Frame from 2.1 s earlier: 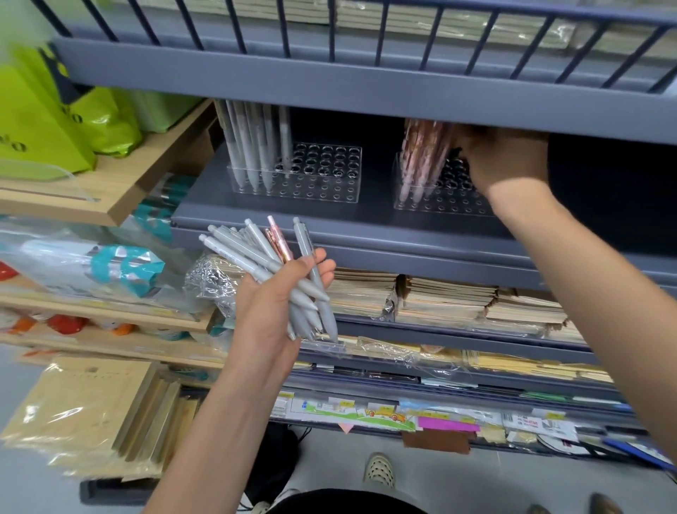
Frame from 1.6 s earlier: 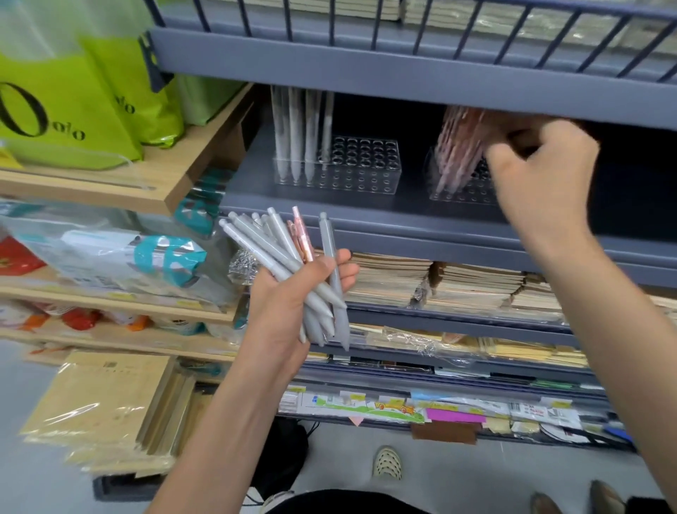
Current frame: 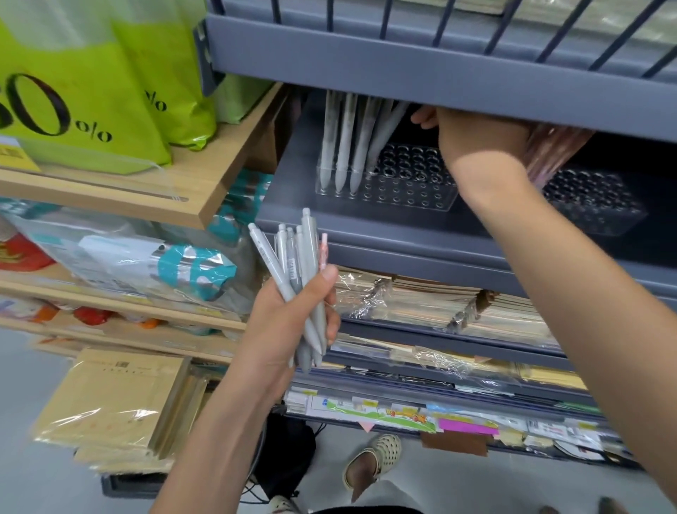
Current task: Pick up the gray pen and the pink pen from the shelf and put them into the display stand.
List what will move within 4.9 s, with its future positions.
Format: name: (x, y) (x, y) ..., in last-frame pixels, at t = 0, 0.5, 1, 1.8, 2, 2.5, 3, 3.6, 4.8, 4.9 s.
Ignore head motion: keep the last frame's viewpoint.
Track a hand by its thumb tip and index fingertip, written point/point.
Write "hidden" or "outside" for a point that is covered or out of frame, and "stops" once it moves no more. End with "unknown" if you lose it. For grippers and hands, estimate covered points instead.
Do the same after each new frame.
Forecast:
bunch of gray and pink pens: (297, 281) (296, 293) (305, 305) (284, 320) (284, 319) (315, 319) (312, 324) (295, 325) (304, 326) (315, 324)
light gray pen: (312, 265) (314, 278) (325, 290) (326, 305) (327, 304) (371, 268) (413, 136) (379, 147) stops
pink pen: hidden hidden hidden hidden hidden hidden hidden (325, 297) (339, 303) (348, 303)
left hand: (338, 267)/(331, 288) (327, 270)/(332, 302) (332, 299)/(335, 299) (329, 313)/(326, 318) (329, 312)/(327, 315) (355, 297)/(357, 306) (338, 302)/(355, 332) (324, 317)/(331, 326) (339, 320)/(351, 312) (350, 317)/(360, 307)

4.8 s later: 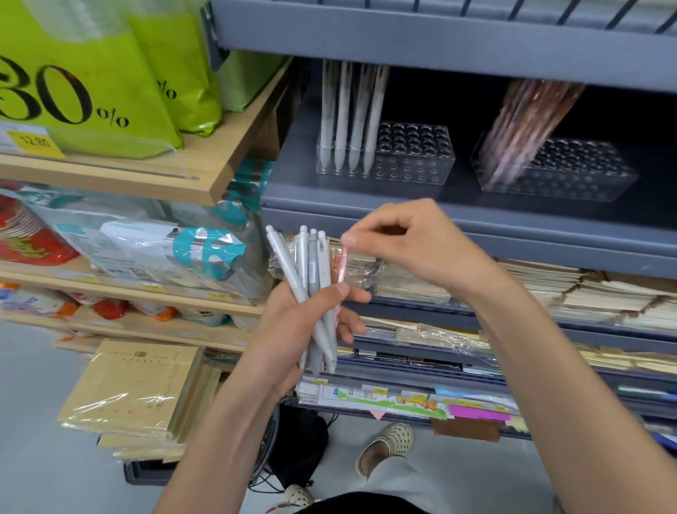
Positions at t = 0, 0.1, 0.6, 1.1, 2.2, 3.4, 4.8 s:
bunch of gray and pink pens: (309, 289) (320, 288) (378, 274) (436, 256) (376, 272) (422, 259) (468, 251)
pink pen: (342, 270) (350, 271) (510, 212) (609, 133) (555, 142) hidden hidden
pink pen: hidden hidden hidden (447, 235) (401, 251) (574, 204) (544, 141)
left hand: (342, 284)/(352, 275) (351, 281)/(361, 272) (410, 265)/(411, 266) (466, 247)/(473, 239) (407, 260)/(407, 261) (452, 239)/(470, 259) (500, 243)/(483, 223)
right hand: (343, 240)/(345, 245) (349, 251)/(352, 255) (588, 184)/(571, 179) outside (628, 119)/(616, 108) (645, 176)/(630, 173) (594, 89)/(594, 86)

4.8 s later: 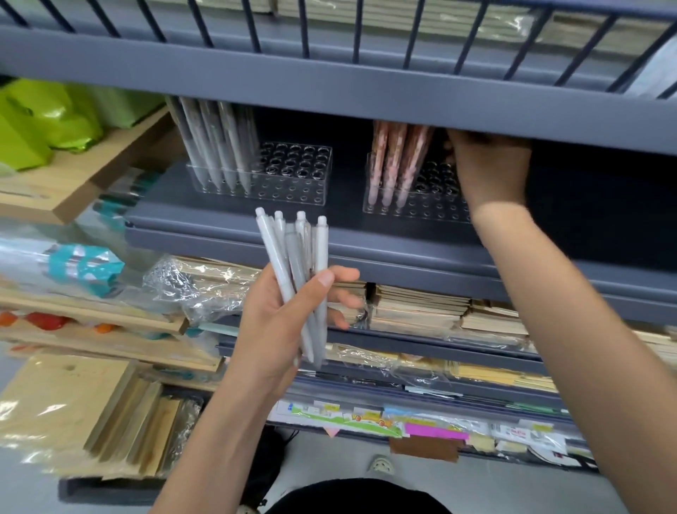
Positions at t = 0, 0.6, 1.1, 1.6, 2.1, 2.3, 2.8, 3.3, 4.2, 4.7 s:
bunch of gray and pink pens: (300, 279) (226, 304) (133, 313) (110, 308) (104, 309) (107, 308) (84, 309) (159, 309) (159, 285) (158, 287)
light gray pen: (320, 281) (254, 297) (181, 282) (252, 125) (269, 130) (270, 131) (249, 127) stops
light gray pen: hidden hidden (145, 295) (128, 291) (125, 290) (130, 289) (116, 289) (185, 301) (231, 224) (272, 132)
dark gray pen: hidden hidden hidden hidden hidden hidden (65, 321) (148, 332) (153, 314) (161, 312)
left hand: (328, 271)/(325, 249) (253, 300)/(267, 274) (153, 307)/(179, 290) (134, 303)/(143, 289) (133, 301)/(147, 306) (136, 304)/(147, 306) (130, 303)/(120, 299) (192, 314)/(197, 301) (180, 284)/(193, 282) (171, 274)/(182, 289)
right hand: (450, 115)/(457, 111) (242, 268)/(258, 266) (181, 265)/(185, 255) (288, 116)/(279, 108) (276, 95)/(288, 97) (281, 101)/(287, 110) (187, 175)/(196, 200) (174, 275)/(197, 279) (237, 215)/(236, 204) (295, 121)/(284, 116)

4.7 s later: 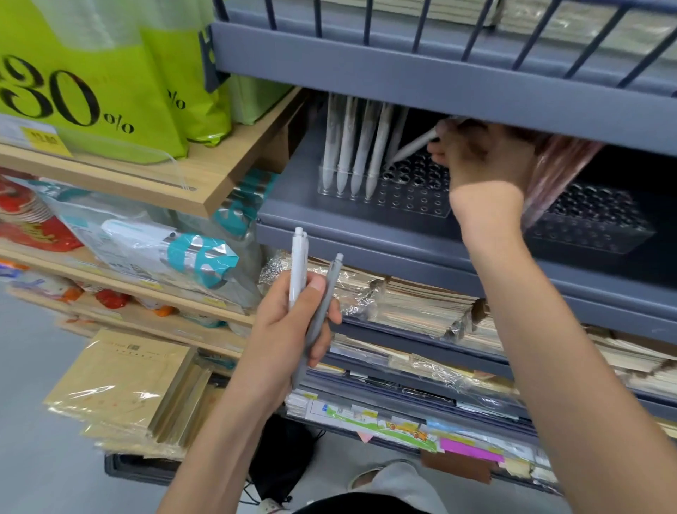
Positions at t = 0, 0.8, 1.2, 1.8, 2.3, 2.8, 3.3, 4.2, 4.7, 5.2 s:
bunch of gray and pink pens: (301, 288) (280, 290) (272, 293) (301, 287) (295, 264) (293, 271) (276, 294) hidden hidden hidden
light gray pen: (420, 142) (398, 141) (393, 143) (393, 143) (393, 143) hidden hidden hidden hidden hidden
dark gray pen: (319, 316) (306, 325) (297, 335) (347, 278) (431, 141) (396, 144) (393, 143) (393, 143) hidden hidden
light gray pen: hidden hidden hidden hidden hidden (301, 267) (296, 286) (431, 178) (400, 151) (401, 154)
light gray pen: hidden hidden hidden hidden hidden (286, 271) (271, 301) (307, 299) (304, 287) (316, 275)
left hand: (316, 277)/(322, 292) (306, 295)/(310, 301) (298, 307)/(302, 302) (319, 294)/(329, 308) (309, 269)/(315, 296) (295, 274)/(321, 285) (287, 303)/(302, 301) (317, 295)/(343, 296) (298, 297)/(331, 278) (312, 293)/(315, 269)
right hand: (446, 132)/(446, 127) (402, 132)/(404, 134) (313, 273)/(325, 284) (353, 262)/(354, 258) (469, 145)/(456, 148) (410, 122)/(409, 133) (327, 210)/(331, 231) (441, 176)/(444, 170) (409, 111)/(417, 130) (400, 141)/(408, 149)

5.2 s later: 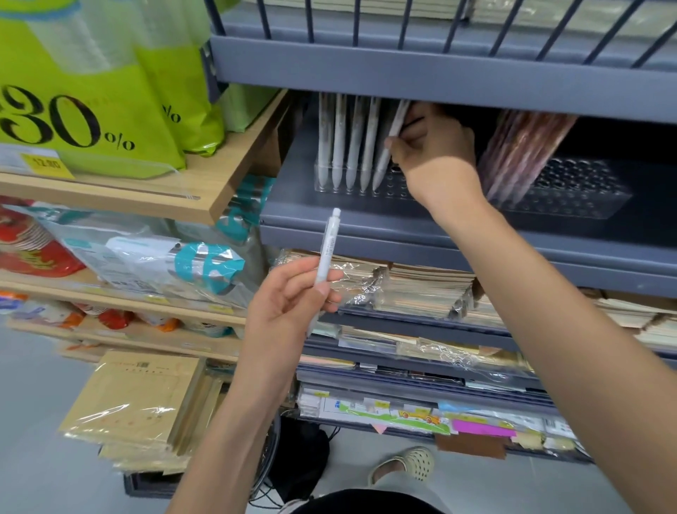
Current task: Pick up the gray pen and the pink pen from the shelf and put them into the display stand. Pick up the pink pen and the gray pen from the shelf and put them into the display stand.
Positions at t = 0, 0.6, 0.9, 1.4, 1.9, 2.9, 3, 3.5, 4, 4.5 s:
light gray pen: (324, 267) (315, 283) (311, 283) (350, 240) (465, 139) (401, 138) (401, 137) (398, 131) (398, 131) hidden
left hand: (322, 284)/(322, 262) (318, 294)/(314, 273) (313, 295)/(307, 277) (340, 266)/(339, 251) (356, 183)/(324, 133) (354, 177)/(335, 141) (354, 177)/(334, 141) (329, 148)/(308, 139) (284, 396)/(292, 397) outside
right hand: (389, 133)/(397, 140) (384, 136)/(386, 138) (385, 139)/(386, 142) (346, 217)/(354, 234) (461, 131)/(478, 126) (407, 125)/(407, 114) (407, 126)/(409, 114) (422, 129)/(422, 121) (468, 439)/(463, 439) outside

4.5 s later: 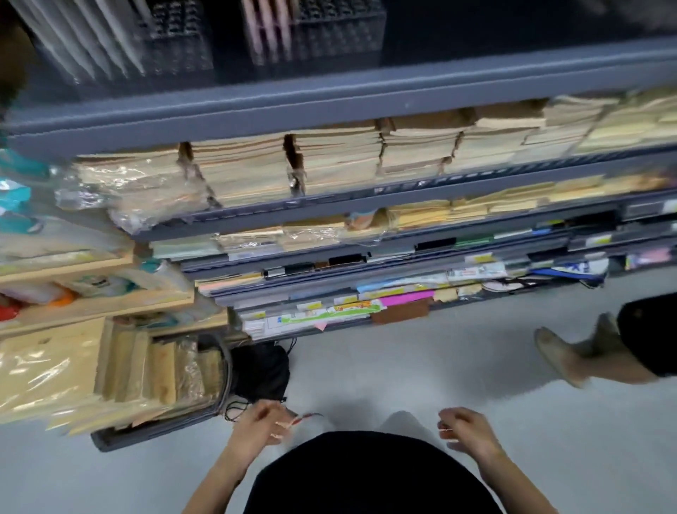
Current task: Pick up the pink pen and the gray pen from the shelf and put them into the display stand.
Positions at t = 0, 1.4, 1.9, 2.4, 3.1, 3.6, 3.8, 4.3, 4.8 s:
gray pen: hidden outside (577, 6) stops
left hand: (277, 414)/(283, 415) outside unknown
right hand: (443, 420)/(439, 427) outside (661, 19)/outside (665, 14)/(658, 14) (663, 11)/(662, 12) (648, 10)/(662, 8) (647, 12)/(660, 10) (659, 9)/(658, 5) (661, 10)/(663, 11)

